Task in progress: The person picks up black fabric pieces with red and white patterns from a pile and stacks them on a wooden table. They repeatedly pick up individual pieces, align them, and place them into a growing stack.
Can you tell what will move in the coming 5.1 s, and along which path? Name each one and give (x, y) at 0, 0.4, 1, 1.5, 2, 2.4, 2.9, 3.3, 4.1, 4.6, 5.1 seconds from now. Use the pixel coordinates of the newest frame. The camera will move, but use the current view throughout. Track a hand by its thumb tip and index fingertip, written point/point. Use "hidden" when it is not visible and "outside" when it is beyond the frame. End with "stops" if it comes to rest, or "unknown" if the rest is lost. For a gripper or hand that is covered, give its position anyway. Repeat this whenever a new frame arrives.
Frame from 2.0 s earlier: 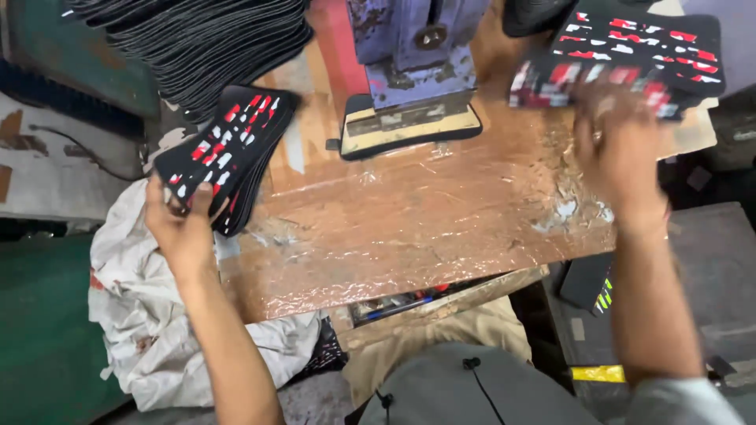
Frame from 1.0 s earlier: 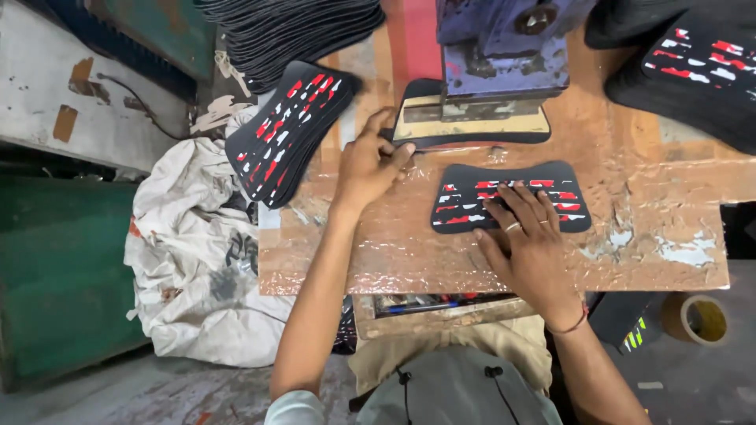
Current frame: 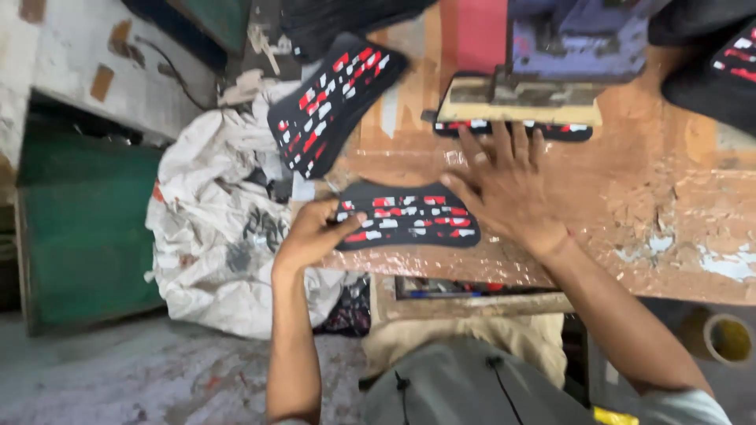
black fabric piece with red and white pattern: (408, 217) (406, 220) (329, 90) (334, 96) (334, 96) (334, 96) (334, 96) (334, 96) (334, 96) hidden hidden
black fabric piece with red and white pattern: (515, 119) (510, 113) (510, 113) (510, 113) (510, 113) (516, 110) (416, 218) (423, 214) (371, 175) (329, 93) (329, 93)
black fabric piece with red and white pattern: (739, 53) (738, 85) (736, 126) (735, 153) (566, 189) (563, 193) (531, 111) (514, 112) stops
black fabric piece with red and white pattern: hidden hidden hidden outside outside outside outside outside outside (590, 188) (552, 185)
left hand: (363, 219)/(360, 220) (362, 226)/(364, 220) (300, 126)/(283, 109) (412, 192)/(407, 166) (425, 149)/(398, 109) (450, 129)/(443, 98) (371, 216)/(365, 217) (365, 189)/(373, 208) (320, 189)/(315, 185) (339, 161)/(321, 140) (414, 157)/(381, 116)
right hand: (448, 183)/(467, 132) (500, 244)/(509, 204) (513, 237)/(523, 204) (731, 154)/(732, 153) (527, 218)/(549, 186) (513, 240)/(535, 199) (474, 166)/(495, 110) (464, 191)/(476, 141) (668, 153)/(733, 104) (533, 232)/(547, 198) (514, 219)/(521, 195)

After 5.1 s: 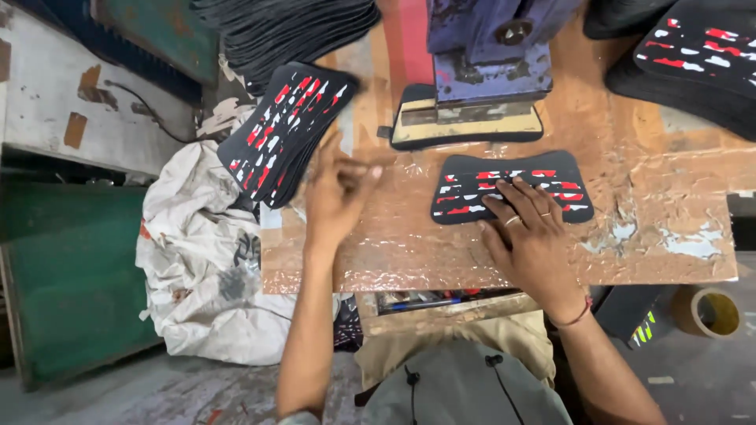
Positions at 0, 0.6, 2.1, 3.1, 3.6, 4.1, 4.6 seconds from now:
black fabric piece with red and white pattern: (467, 124) (426, 153) (266, 119) (287, 125) stops
black fabric piece with red and white pattern: (512, 190) (540, 185) (463, 120) (463, 120) (465, 140) (382, 210) (386, 214)
black fabric piece with red and white pattern: (705, 50) (705, 50) (598, 147) (506, 196) (522, 194) (469, 122) (474, 122)
black fabric piece with red and white pattern: hidden hidden (684, 50) (684, 50) (684, 50) (684, 50) (638, 104)
left hand: (379, 171)/(343, 133) (382, 190)/(376, 154) (237, 155)/(210, 131) (391, 164)/(363, 126) (405, 167)/(399, 136) (340, 230)/(342, 229) (341, 229)/(343, 227)
right hand: (484, 224)/(488, 200) (478, 258)/(501, 202) (575, 195)/(576, 168) (480, 234)/(488, 204) (476, 267)/(489, 214) (413, 195)/(422, 142) (467, 245)/(471, 200)

